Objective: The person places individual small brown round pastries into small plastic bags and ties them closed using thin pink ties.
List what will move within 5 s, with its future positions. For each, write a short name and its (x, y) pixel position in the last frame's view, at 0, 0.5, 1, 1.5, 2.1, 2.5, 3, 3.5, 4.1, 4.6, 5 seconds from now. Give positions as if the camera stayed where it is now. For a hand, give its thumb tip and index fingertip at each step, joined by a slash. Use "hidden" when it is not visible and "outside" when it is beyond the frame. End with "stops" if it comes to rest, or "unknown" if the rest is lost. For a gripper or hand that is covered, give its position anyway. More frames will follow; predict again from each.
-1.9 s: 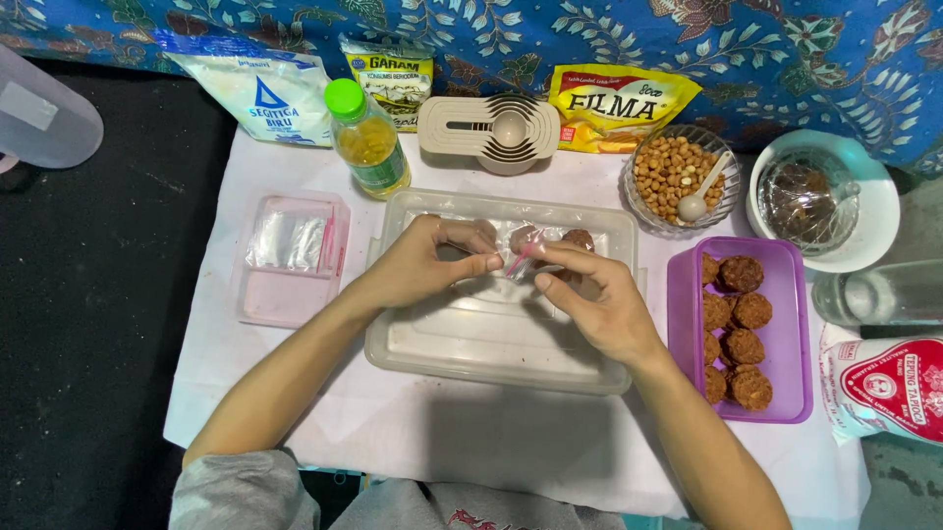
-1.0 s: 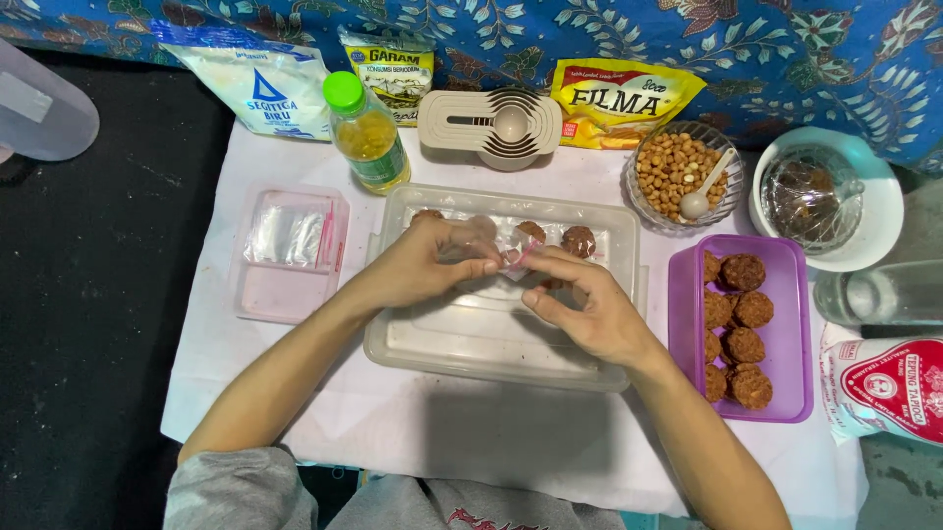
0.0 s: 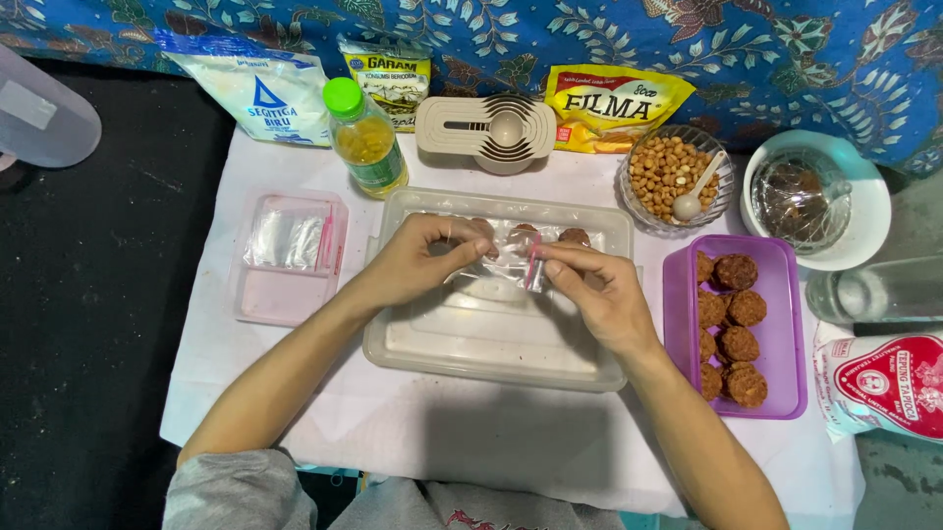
small clear plastic bag with pink strip: (505, 266) (507, 269) (506, 276) (497, 283) (503, 271) (499, 271) (493, 285) (490, 286) (479, 286) (473, 282) (483, 281)
left hand: (493, 244)/(497, 254) (497, 262)/(497, 271) (496, 278)/(502, 267) (496, 273)/(502, 267) (492, 262)/(495, 258) (497, 269)/(506, 254) (497, 283)/(500, 277) (496, 284)/(501, 279) (496, 278)/(502, 273) (499, 276)/(509, 252) (498, 271)/(508, 255)
right hand: (547, 268)/(530, 250) (545, 270)/(535, 256) (538, 282)/(516, 269) (525, 294)/(508, 271) (533, 276)/(518, 272) (528, 287)/(521, 278) (522, 290)/(514, 287) (518, 292)/(511, 286) (514, 308)/(505, 300) (510, 315)/(495, 296) (516, 313)/(499, 266)

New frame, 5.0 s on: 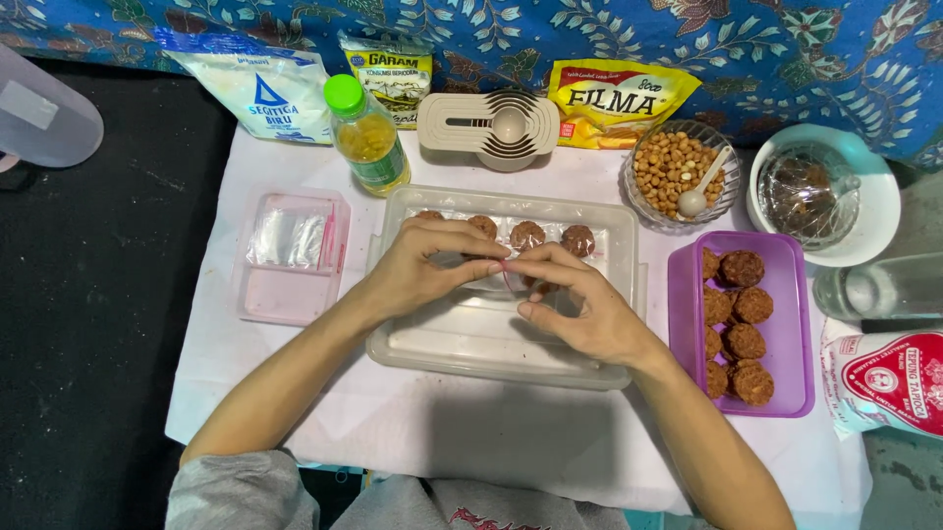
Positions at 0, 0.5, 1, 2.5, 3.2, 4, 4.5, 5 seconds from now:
small clear plastic bag with pink strip: (486, 280) (497, 274) (485, 272) (497, 299) (503, 296) (520, 265) (532, 249) (538, 247)
left hand: (501, 270)/(512, 254) (504, 271)/(520, 256) (491, 253)/(505, 235) (507, 290)/(524, 265) (505, 290)/(509, 286) (496, 263)/(495, 259) (498, 262)/(497, 265) (502, 268)/(504, 256)
right hand: (520, 311)/(502, 264) (520, 312)/(506, 257) (520, 301)/(504, 279) (516, 299)/(506, 289) (522, 287)/(514, 286) (553, 257)/(542, 255) (579, 240)/(567, 240) (584, 236)/(570, 233)

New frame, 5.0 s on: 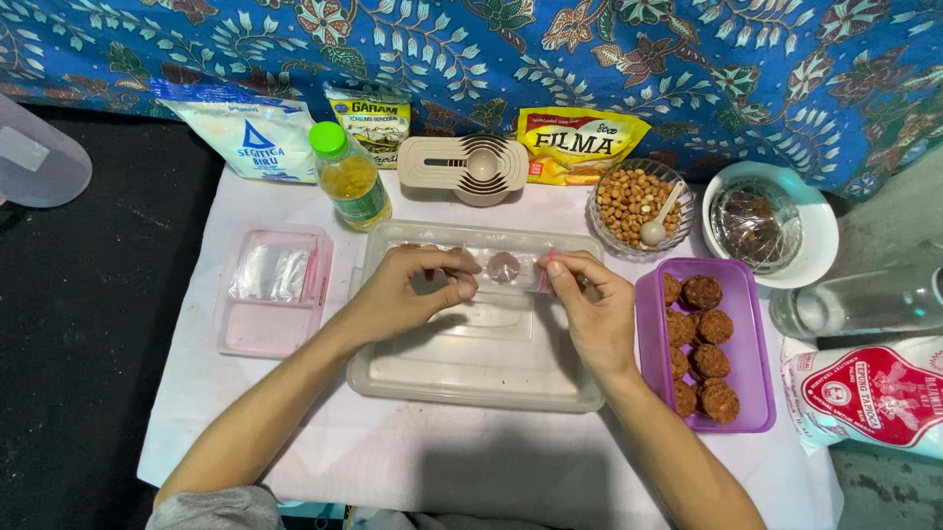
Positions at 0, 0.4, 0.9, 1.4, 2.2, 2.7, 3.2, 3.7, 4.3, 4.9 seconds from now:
small clear plastic bag with pink strip: (510, 272) (506, 273) (503, 275) (480, 263) (471, 269) (470, 274) (473, 269) (481, 260) (477, 278) (475, 287)
left hand: (476, 293)/(478, 282) (471, 284)/(474, 282) (470, 281)/(473, 284) (468, 277)/(453, 275) (471, 284)/(475, 264) (472, 295)/(480, 284) (463, 262)/(468, 270) (403, 233)/(441, 233) (449, 248)/(467, 261) (447, 247)/(450, 266)
right hand: (552, 261)/(538, 259) (546, 266)/(535, 263) (541, 272)/(529, 263) (517, 299)/(512, 261) (502, 324)/(499, 272) (497, 332)/(492, 278) (506, 319)/(500, 278) (513, 310)/(508, 272) (510, 314)/(501, 284) (512, 312)/(497, 298)

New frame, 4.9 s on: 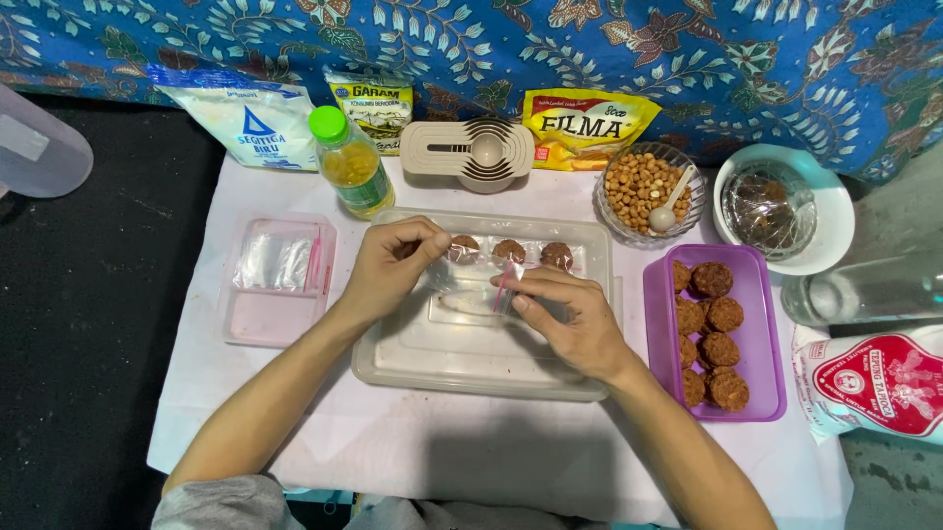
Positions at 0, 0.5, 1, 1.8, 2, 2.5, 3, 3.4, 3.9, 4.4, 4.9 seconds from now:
small clear plastic bag with pink strip: (479, 275) (478, 274) (481, 289) (469, 293) (468, 293) (469, 297) (465, 294) (465, 293) (471, 298) (493, 295) (486, 303)
left hand: (450, 235)/(454, 254) (447, 224)/(458, 257) (477, 275)/(476, 281) (493, 323)/(499, 260) (490, 328)/(497, 262) (490, 331)/(499, 263) (490, 318)/(492, 267) (485, 297)/(493, 266) (477, 285)/(479, 284) stops
right hand: (516, 301)/(502, 286) (523, 291)/(507, 283) (518, 296)/(501, 292) (508, 306)/(489, 286) (507, 306)/(490, 290) (507, 307)/(488, 290) (500, 316)/(479, 296) (498, 316)/(481, 291) (499, 310)/(486, 303) (516, 291)/(513, 255) (510, 302)/(513, 263)

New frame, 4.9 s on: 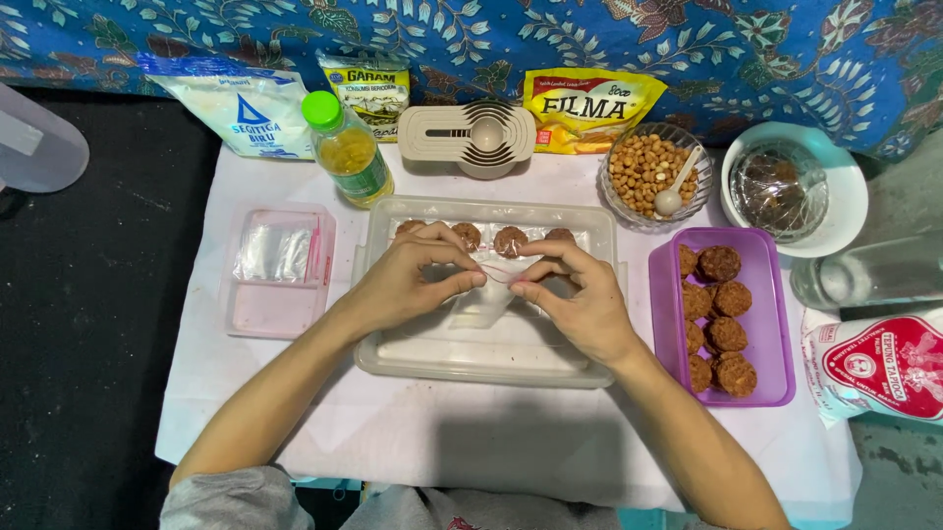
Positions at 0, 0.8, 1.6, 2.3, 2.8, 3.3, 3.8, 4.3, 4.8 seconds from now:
small clear plastic bag with pink strip: (488, 291) (480, 311) (512, 253) (485, 269) (474, 264) (468, 262) (472, 260) (468, 263) (458, 266)
small round brown pastry: (726, 333) (726, 333) (726, 333) (726, 333) (726, 333) (726, 333) (722, 333) (717, 333) (511, 262)
left hand: (480, 280)/(480, 277) (481, 286)/(481, 282) (484, 288)/(486, 272) (486, 287)/(491, 244) (476, 266)/(479, 242) stops
right hand: (512, 290)/(515, 251) (503, 298)/(503, 281) (545, 249)/(536, 244) (508, 295)/(486, 274) (517, 285)/(499, 267) (712, 242)/(700, 234) (699, 378)/(696, 349) (730, 353)/(744, 330) (516, 272)/(533, 255)

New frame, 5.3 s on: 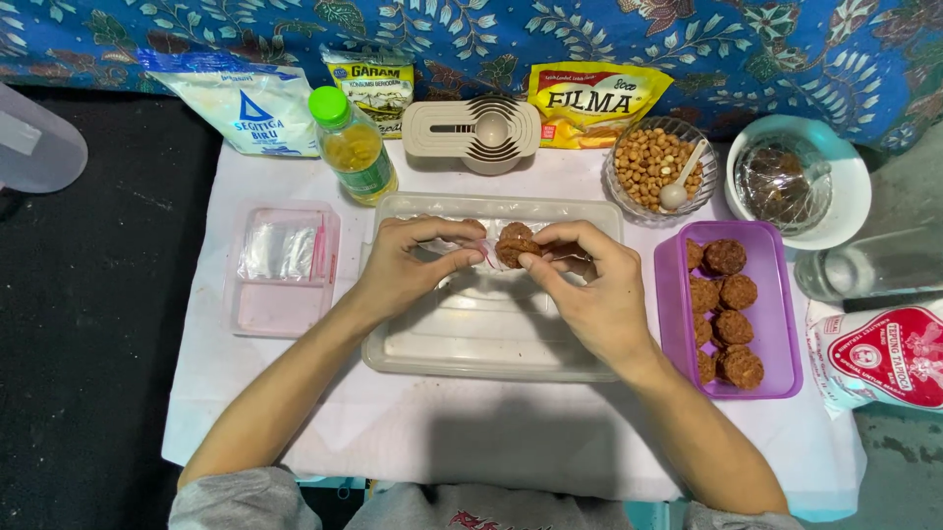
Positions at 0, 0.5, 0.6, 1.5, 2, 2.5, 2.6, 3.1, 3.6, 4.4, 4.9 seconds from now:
small clear plastic bag with pink strip: (470, 253) (476, 257) (476, 260) (490, 266) (507, 276) (499, 268) (499, 267) (502, 264) (503, 265) (492, 259) (494, 324)
small round brown pastry: (517, 250) (510, 251) (504, 252) (490, 254) (497, 264) (497, 252) (499, 252) (502, 261) (501, 279) (488, 274) (494, 311)
left hand: (486, 260)/(488, 236) (492, 265)/(497, 222) (491, 270)/(500, 216) (493, 276)/(495, 238) (496, 281)/(495, 259) (490, 261)/(497, 235) (491, 260)/(498, 238) (489, 266)/(492, 260) (495, 279)/(490, 210) (482, 256)/(481, 249) (484, 262)/(488, 253)
right hand: (523, 259)/(535, 239) (517, 259)/(517, 222) (515, 260)/(510, 230) (516, 257)/(524, 234) (517, 260)/(515, 255) (520, 249)/(523, 234) (518, 250)/(521, 233) (518, 250)/(521, 233) (509, 256)/(517, 226) (506, 264)/(505, 251) (500, 268)/(497, 246)

